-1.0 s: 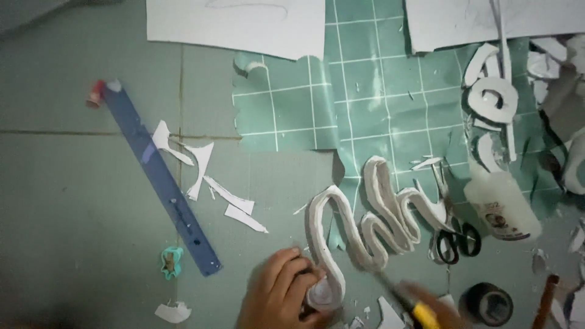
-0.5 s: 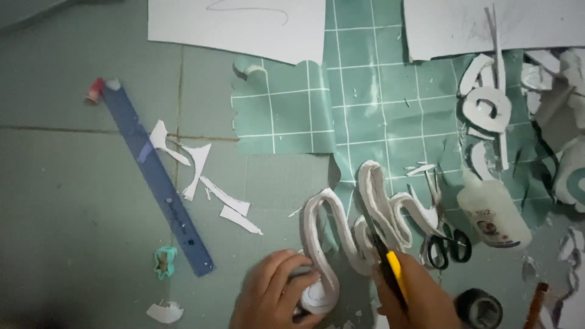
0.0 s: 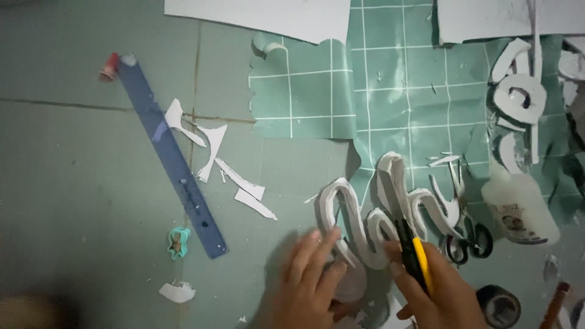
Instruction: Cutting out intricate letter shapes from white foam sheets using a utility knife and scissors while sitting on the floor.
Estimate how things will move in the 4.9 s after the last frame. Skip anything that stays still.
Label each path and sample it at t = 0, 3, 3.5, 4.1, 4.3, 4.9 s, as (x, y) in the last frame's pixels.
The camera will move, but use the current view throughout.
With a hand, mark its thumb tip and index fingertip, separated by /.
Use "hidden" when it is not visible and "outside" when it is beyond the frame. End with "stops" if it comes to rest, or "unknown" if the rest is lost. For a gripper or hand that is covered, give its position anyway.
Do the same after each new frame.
white foam cursive lettering: (375, 228) (324, 224) (326, 225) (332, 233) (334, 234) (351, 233)
yellow utility knife: (416, 256) hidden (441, 264) stops
left hand: (347, 290)/(347, 270) (342, 303)/(340, 254) (350, 299)/(339, 259) (298, 320)/(302, 317) (348, 316)/(342, 319) (350, 322)/(349, 320)

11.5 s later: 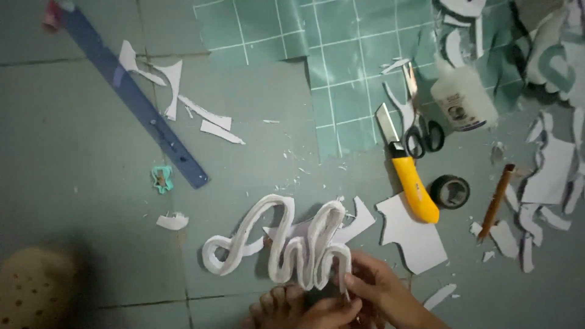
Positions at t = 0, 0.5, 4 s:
left hand: (351, 306)/(317, 299) (355, 298)/(360, 318) unknown
right hand: (346, 280)/(330, 266) (359, 263)/(343, 271) (362, 244)/(376, 202)

